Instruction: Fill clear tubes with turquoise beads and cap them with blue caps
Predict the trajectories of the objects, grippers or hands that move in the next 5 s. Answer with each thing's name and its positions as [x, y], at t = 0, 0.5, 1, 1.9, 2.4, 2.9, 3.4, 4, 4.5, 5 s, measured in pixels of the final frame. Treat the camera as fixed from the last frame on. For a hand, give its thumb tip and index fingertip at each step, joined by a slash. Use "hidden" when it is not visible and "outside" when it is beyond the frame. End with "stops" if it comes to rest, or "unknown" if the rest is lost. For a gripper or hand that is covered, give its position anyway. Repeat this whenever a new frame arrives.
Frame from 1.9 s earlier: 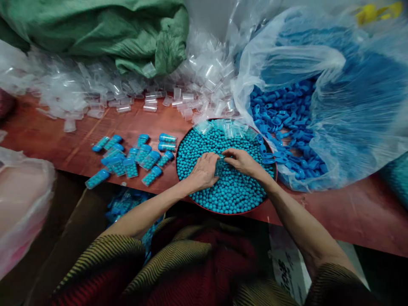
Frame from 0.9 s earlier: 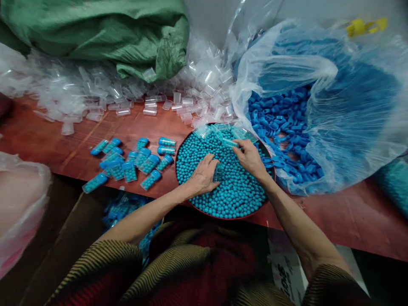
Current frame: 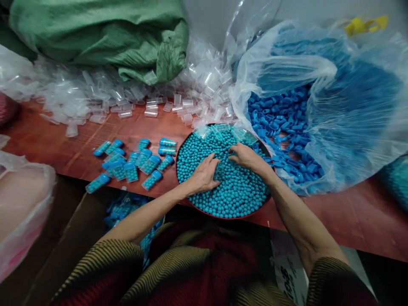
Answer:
clear plastic tube: [218, 173] [221, 176] [222, 174] [202, 161] [210, 169] [211, 168] [219, 163] hidden hidden [211, 167]
left hand: [218, 183]/[220, 163] [221, 186]/[224, 167] [221, 183]/[226, 159] [201, 170]/[204, 149] [208, 178]/[209, 158] [213, 179]/[211, 155] [226, 172]/[218, 149] [229, 174]/[221, 151] [229, 178]/[221, 153] [219, 178]/[211, 154]
right hand: [230, 158]/[228, 154] [225, 163]/[219, 159] [230, 165]/[222, 163] [212, 173]/[212, 171] [229, 163]/[227, 155] [241, 140]/[239, 151] unknown

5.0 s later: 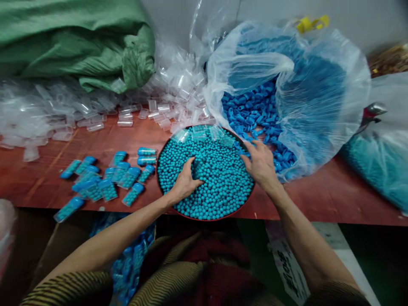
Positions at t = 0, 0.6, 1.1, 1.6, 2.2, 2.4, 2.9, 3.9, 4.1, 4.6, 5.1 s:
clear plastic tube: [194, 171] [193, 174] [195, 176] [194, 176] [195, 171] [196, 175] [199, 175] [198, 185] [200, 185] [204, 190] [204, 190]
blue plastic cap: hidden [257, 191] [265, 197] [233, 172] [210, 167] [208, 171] [205, 169] [205, 180] stops
left hand: [203, 181]/[193, 158] [197, 178]/[197, 174] [199, 179]/[198, 174] [199, 180]/[196, 176] [196, 177]/[194, 173] [196, 177]/[192, 174] [203, 179]/[203, 163] [206, 183]/[206, 174] [207, 183]/[206, 172] [208, 184]/[208, 172] [209, 180]/[205, 174]
right hand: [238, 155]/[238, 145] [265, 148]/[264, 143] [269, 184]/[265, 179] [234, 178]/[231, 169] [212, 173]/[206, 164] [211, 176]/[205, 170] [209, 169]/[208, 174] [212, 184]/[206, 176] [209, 176]/[207, 161] [198, 196]/[203, 166] [197, 198]/[202, 169]

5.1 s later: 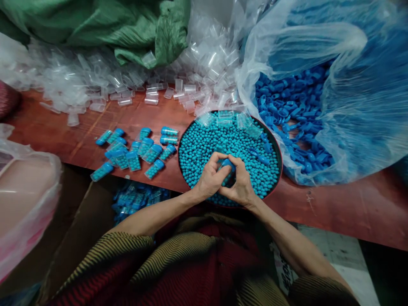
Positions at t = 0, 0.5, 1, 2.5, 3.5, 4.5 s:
clear plastic tube: [227, 174] [217, 172] [151, 148] [146, 147] stops
blue plastic cap: [228, 165] [218, 162] [156, 142] [155, 139] stops
blue plastic cap: [263, 159] [263, 159] [256, 153] [244, 150] [231, 157] [229, 160]
left hand: [233, 166]/[229, 159] [222, 165]/[220, 158] [160, 149]/[155, 138] [222, 160]/[222, 156] [222, 163]/[225, 158] [229, 168]/[230, 151]
right hand: [216, 181]/[227, 154] [203, 180]/[219, 148] [254, 154]/[262, 148] [244, 156]/[239, 148] [237, 163]/[232, 157] [235, 166]/[230, 165]

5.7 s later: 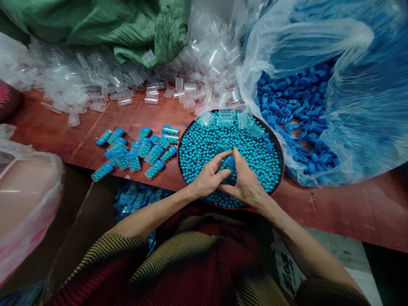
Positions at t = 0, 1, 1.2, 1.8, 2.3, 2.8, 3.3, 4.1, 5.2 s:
clear plastic tube: [229, 172] [149, 146] [151, 144] [147, 147] stops
blue plastic cap: [231, 162] [154, 138] stops
clear plastic tube: hidden [222, 154] [222, 154] [226, 152] [226, 154] [225, 155] [226, 157] [226, 162] [226, 165]
blue plastic cap: [268, 142] [266, 141] [263, 143] [256, 148] [249, 152] [238, 152] [232, 154] [231, 156] [229, 157]
left hand: [232, 171]/[234, 154] [155, 143]/[152, 132] [154, 142]/[153, 130] [223, 158]/[225, 146] [223, 160]/[226, 149] [225, 159]/[226, 154] [229, 159]/[231, 151] [234, 164]/[234, 153] [231, 164]/[230, 147]
right hand: [216, 183]/[231, 148] [265, 146]/[267, 137] [268, 151]/[260, 140] [264, 155]/[256, 152] [247, 156]/[247, 152] [241, 157]/[237, 149] [237, 157]/[232, 153] [235, 159]/[232, 159] [224, 173]/[225, 151]

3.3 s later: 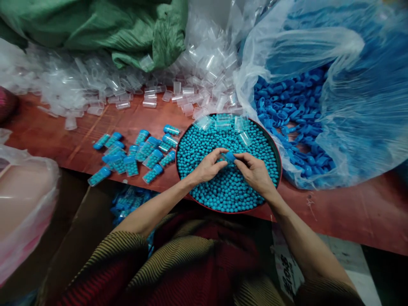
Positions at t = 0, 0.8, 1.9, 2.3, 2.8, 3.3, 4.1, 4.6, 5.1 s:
clear plastic tube: [224, 160] [224, 165] [224, 168] [227, 175] [215, 170] [193, 160] [162, 147] stops
blue plastic cap: [230, 157] [229, 160] [227, 161] [226, 165] [215, 162] [192, 152] [163, 140] stops
left hand: [228, 163]/[229, 154] [233, 168]/[232, 156] [230, 168]/[229, 151] [232, 171]/[230, 161] [219, 166]/[217, 159] unknown
right hand: [236, 161]/[231, 157] [233, 163]/[230, 163] [223, 177]/[223, 155] [217, 183]/[223, 156] [212, 185]/[217, 154] [227, 158]/[226, 146] [229, 154]/[224, 146] [277, 137]/[274, 136] [269, 142]/[264, 141]

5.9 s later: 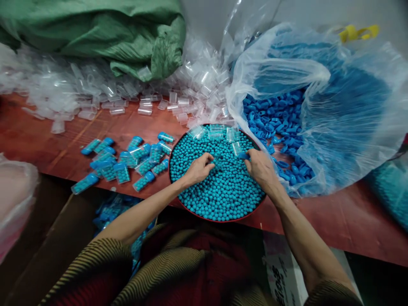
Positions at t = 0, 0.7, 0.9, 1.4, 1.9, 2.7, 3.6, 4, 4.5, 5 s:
clear plastic tube: [215, 162] [210, 169] [210, 171] [211, 176] [214, 179] [215, 184] [198, 180] [145, 155] [142, 156] [142, 156]
blue plastic cap: [244, 156] [215, 166] [214, 167] [216, 172] [215, 171] [215, 174] [199, 172] [149, 150] stops
clear plastic tube: hidden hidden hidden hidden hidden hidden [211, 160] [213, 157] [213, 156] [209, 168]
left hand: [213, 165]/[214, 162] [215, 172]/[216, 158] [215, 173]/[216, 159] [217, 177]/[218, 167] [216, 175]/[214, 166] [220, 177]/[218, 170] [201, 173]/[201, 168] [154, 153]/[151, 141] [215, 164]/[218, 154] [213, 162]/[215, 161]
right hand: [243, 160]/[242, 158] [220, 168]/[213, 166] [220, 172]/[212, 169] [224, 178]/[217, 168] [207, 191]/[216, 160] [208, 191]/[214, 165] [199, 192]/[203, 166] [214, 160]/[211, 153] [216, 158]/[214, 155] [269, 140]/[274, 138]

